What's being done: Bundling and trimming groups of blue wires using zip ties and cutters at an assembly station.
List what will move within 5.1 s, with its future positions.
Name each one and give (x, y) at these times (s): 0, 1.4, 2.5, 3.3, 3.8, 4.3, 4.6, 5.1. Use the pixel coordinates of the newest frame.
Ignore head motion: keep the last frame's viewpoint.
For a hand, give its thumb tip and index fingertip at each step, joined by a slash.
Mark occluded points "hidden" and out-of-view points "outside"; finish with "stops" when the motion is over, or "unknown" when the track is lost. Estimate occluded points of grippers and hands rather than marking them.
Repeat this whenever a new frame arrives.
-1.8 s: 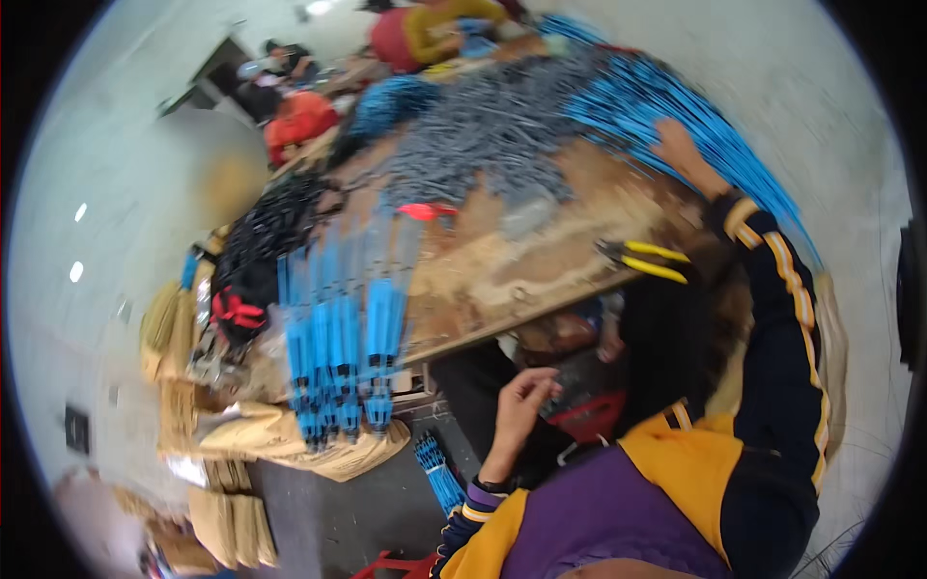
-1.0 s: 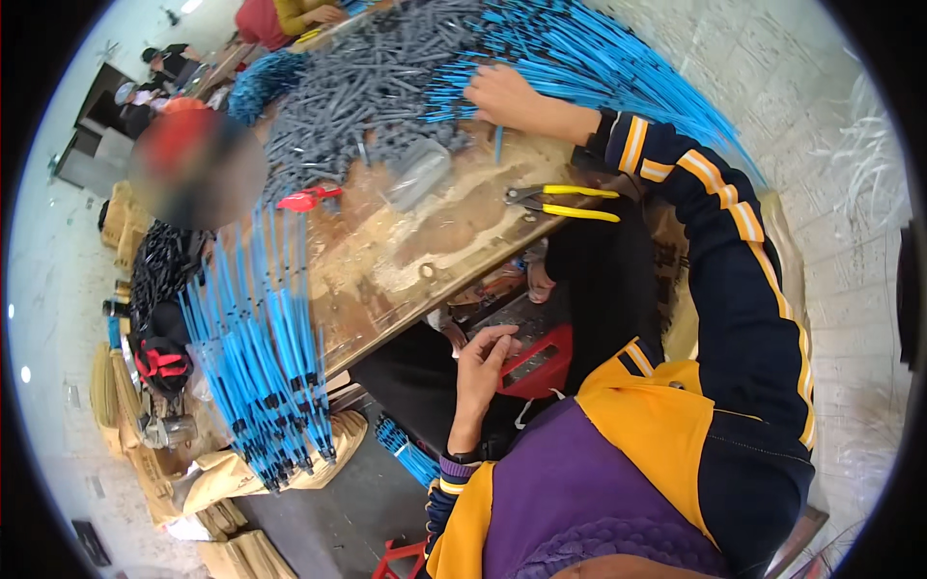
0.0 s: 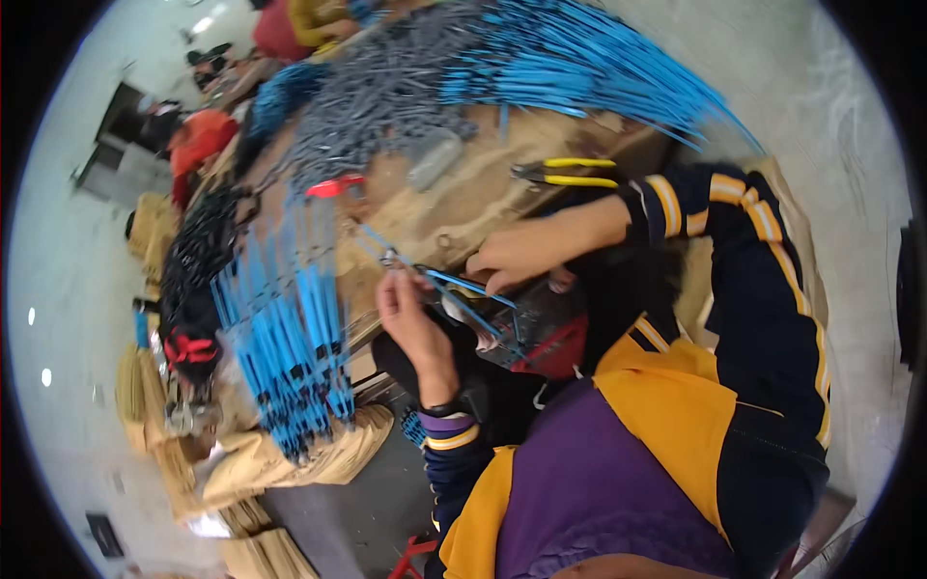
bundle of blue ribs with black tips: (442, 281) (437, 296) (417, 302) (418, 242) (413, 261) (421, 257) (399, 307) (413, 241)
left hand: (398, 276)/(397, 271) (386, 289)/(383, 287) (374, 296)/(364, 281) (394, 215)/(386, 203) (387, 257)/(387, 235) (377, 237)/(378, 229) (341, 298)/(354, 287) (385, 187)/(387, 173)
right hand: (484, 289)/(480, 271) (500, 79)/(499, 74) (523, 55)/(525, 49) (449, 172)/(444, 155) (498, 101)/(494, 89) (447, 243)/(444, 223) (478, 102)/(479, 100) (448, 81)/(452, 69)

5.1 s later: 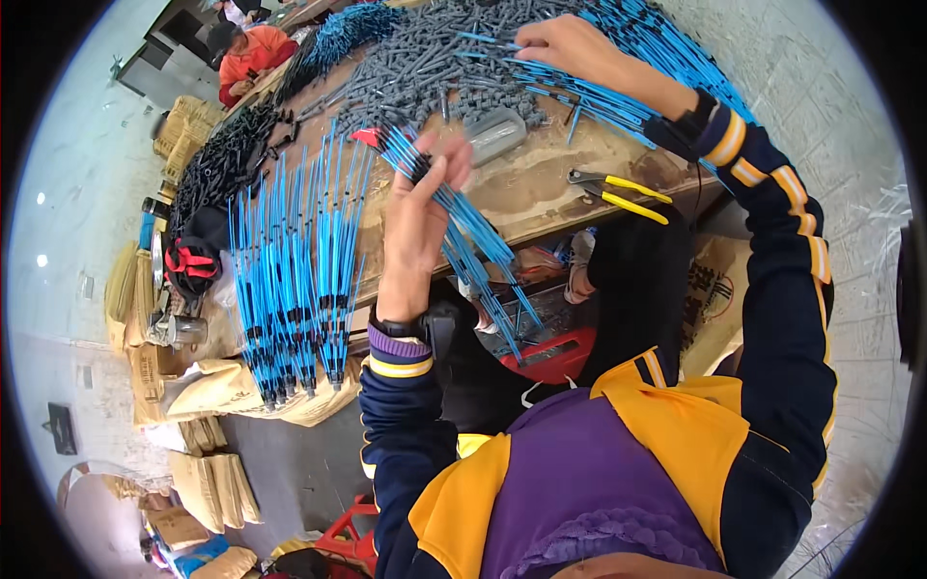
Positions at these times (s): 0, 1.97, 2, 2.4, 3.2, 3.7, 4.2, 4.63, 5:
bundle of blue ribs with black tips: (449, 210) (512, 329) (511, 318) (510, 240) (524, 297) (529, 307) stops
thin metal wire: hidden hidden hidden hidden (527, 263) (529, 275) (531, 281) stops
left hand: (435, 147)/(440, 132) (530, 323)/(534, 307) (533, 314)/(537, 297) (531, 237)/(532, 215) (534, 292)/(542, 278) (539, 303)/(549, 291) (538, 306)/(551, 297) stops
right hand: (528, 57)/(535, 46) (528, 236)/(525, 230) (523, 207)/(522, 201) (494, 133)/(494, 130) (555, 264)/(536, 251) (575, 292)/(540, 273) (574, 282)/(541, 273) (579, 286)/(544, 280) (578, 291)/(547, 281)

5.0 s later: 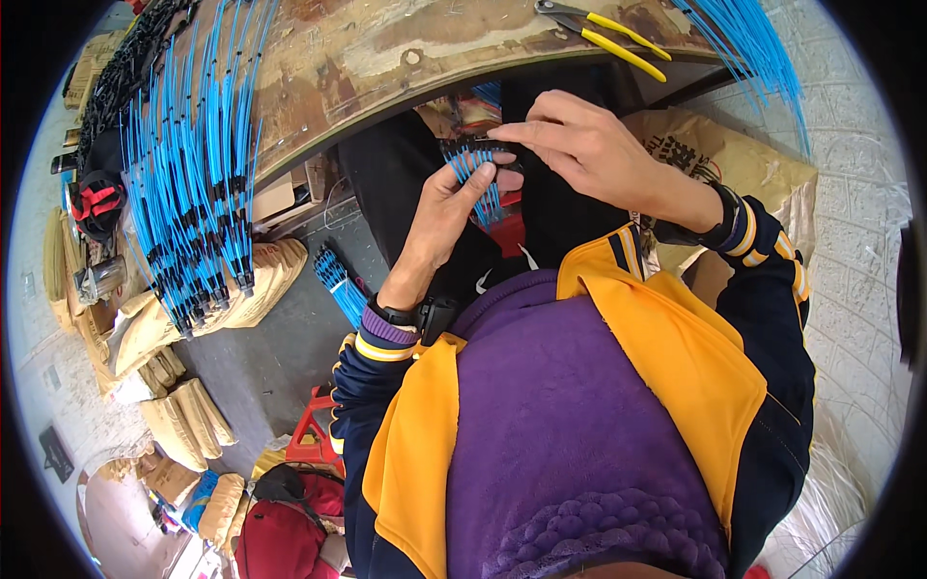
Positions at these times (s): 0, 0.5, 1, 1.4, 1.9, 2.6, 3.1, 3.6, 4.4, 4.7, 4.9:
bundle of blue ribs with black tips: (477, 172) (479, 170) (483, 174) (487, 174) (489, 176) (492, 178) (494, 175) (494, 182) (446, 100) (438, 89) (425, 90)
thin metal wire: (478, 138) (480, 135) (479, 137) (481, 136) (477, 141) (477, 145) (479, 142) (478, 148) (442, 101) (433, 106) (404, 98)
left hand: (488, 165)/(507, 156) (489, 165)/(507, 155) (490, 165)/(513, 159) (493, 164)/(516, 159) (493, 165)/(517, 160) (490, 163)/(520, 157) (473, 153)/(519, 159) (473, 158)/(521, 166) (482, 108)/(493, 85) (464, 94)/(476, 73) (467, 100)/(479, 78)
right hand: (541, 145)/(500, 130) (540, 141)/(501, 130) (538, 139)/(500, 128) (538, 141)/(500, 124) (531, 150)/(492, 132) (531, 145)/(494, 131) (540, 137)/(499, 128) (530, 143)/(500, 135) outside outside outside

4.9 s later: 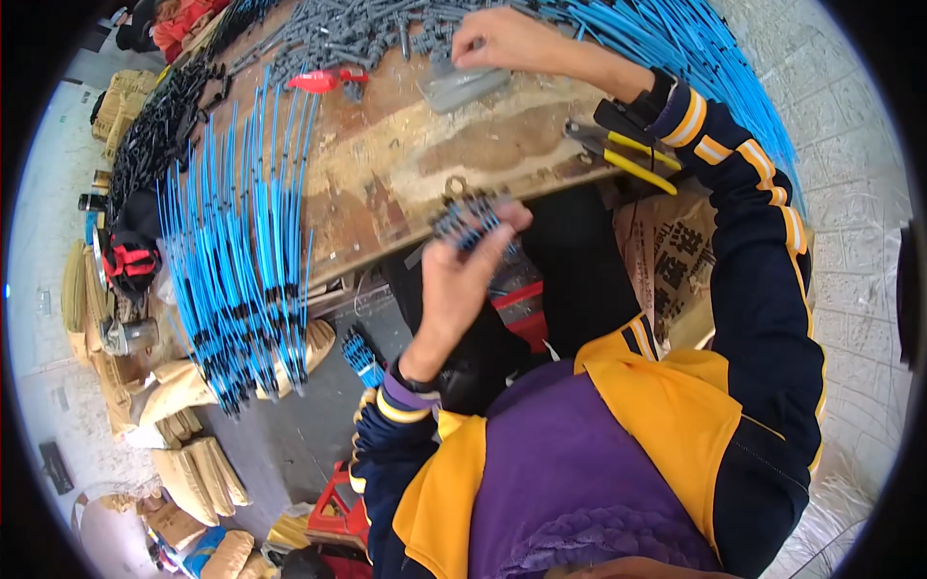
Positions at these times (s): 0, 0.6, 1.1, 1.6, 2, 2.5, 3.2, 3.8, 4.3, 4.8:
bundle of blue ribs with black tips: (475, 229) (468, 209) (466, 201) stops
thin metal wire: (456, 236) (439, 210) (437, 202) (436, 204) (439, 200) hidden hidden hidden hidden hidden
thin metal wire: hidden (511, 164) (483, 154) (479, 156) (478, 152) (479, 154) (479, 145) (479, 145) (475, 147) (475, 152)
left hand: (512, 240)/(521, 218) (496, 220)/(510, 204) (495, 213)/(507, 197) (495, 215)/(508, 202) (494, 214)/(507, 201) (491, 209)/(505, 195) (488, 207)/(503, 194) (489, 205)/(484, 164) (485, 210)/(477, 166) (485, 212)/(480, 172)
right hand: (469, 64)/(466, 60) (545, 167)/(516, 152) (550, 177)/(495, 147) (548, 172)/(494, 147) (528, 156)/(494, 140) (537, 146)/(500, 142) (540, 143)/(496, 134) (540, 144)/(496, 132) (544, 150)/(496, 136) (541, 161)/(497, 143)

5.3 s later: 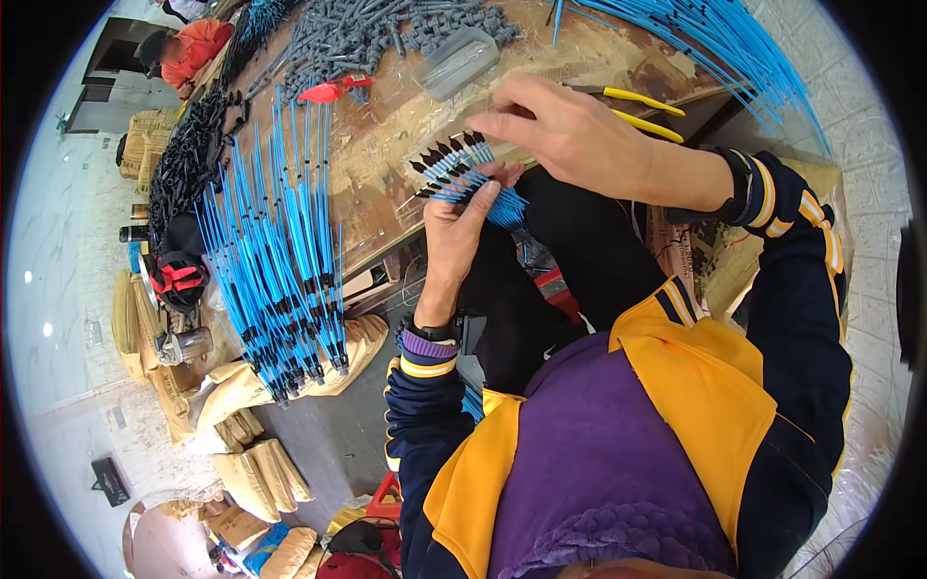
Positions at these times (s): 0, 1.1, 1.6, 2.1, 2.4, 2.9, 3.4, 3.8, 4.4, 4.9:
bundle of blue ribs with black tips: (466, 177) (469, 176) (471, 176) (473, 175) (471, 177) (473, 175) (483, 177) (482, 182) (476, 268) (453, 192)
thin metal wire: (452, 184) (451, 180) (452, 179) (455, 176) (454, 178) (455, 180) (463, 177) (462, 222) (460, 331) (435, 187)
thin metal wire: (461, 133) (459, 134) (462, 135) (453, 137) (451, 142) (462, 138) (478, 139) (462, 180) (432, 261) (432, 156)
left hand: (494, 185)/(499, 163) (495, 186)/(502, 164) (497, 186)/(506, 165) (502, 186)/(511, 164) (502, 187)/(508, 165) (503, 186)/(511, 165) (509, 184)/(522, 165) (513, 186)/(517, 156) (504, 299)/(516, 275) (478, 197)/(481, 171)
right hand: (523, 134)/(479, 122) (506, 133)/(471, 125) (504, 131)/(471, 119) (503, 149)/(464, 124) (501, 158)/(454, 128) (522, 140)/(471, 115) (542, 132)/(507, 118) (514, 60)/(470, 60) (520, 197)/(467, 210) (482, 193)/(467, 165)

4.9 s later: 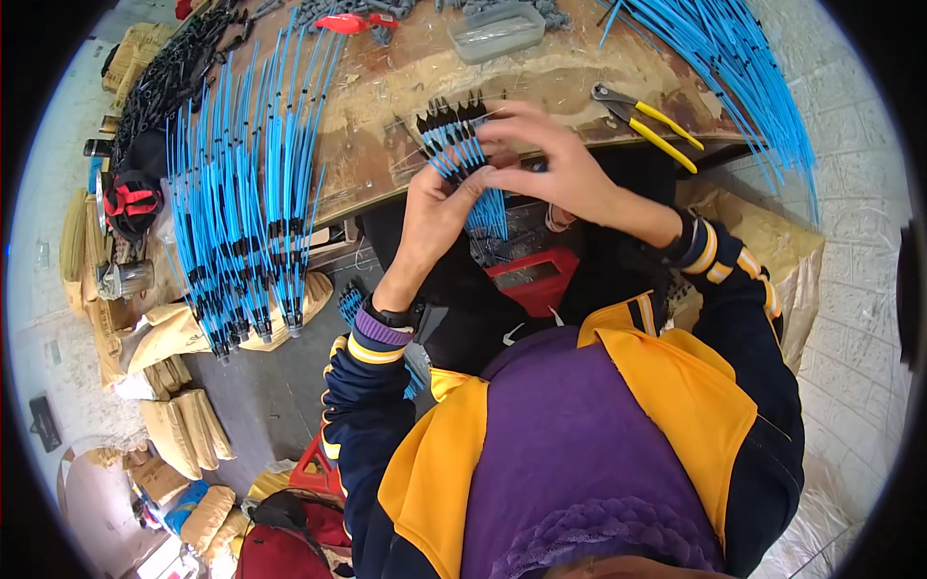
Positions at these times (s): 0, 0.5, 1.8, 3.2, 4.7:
bundle of blue ribs with black tips: (463, 159) (452, 169) (450, 186) (456, 187) (461, 184)
thin metal wire: (446, 149) (408, 117) (454, 204) (473, 218) (493, 204)
thin metal wire: (452, 116) (422, 103) (451, 181) (461, 187) (473, 175)
thin metal wire: hidden hidden hidden (462, 95) (430, 109)
left hand: (489, 170)/(499, 145) (423, 207)/(395, 187) (471, 193)/(474, 145) (473, 192)/(476, 142) (483, 196)/(480, 129)
right hand: (497, 168)/(486, 135) (431, 161)/(433, 145) (491, 19)/(493, 19) (490, 97)/(465, 88) (463, 105)/(441, 98)

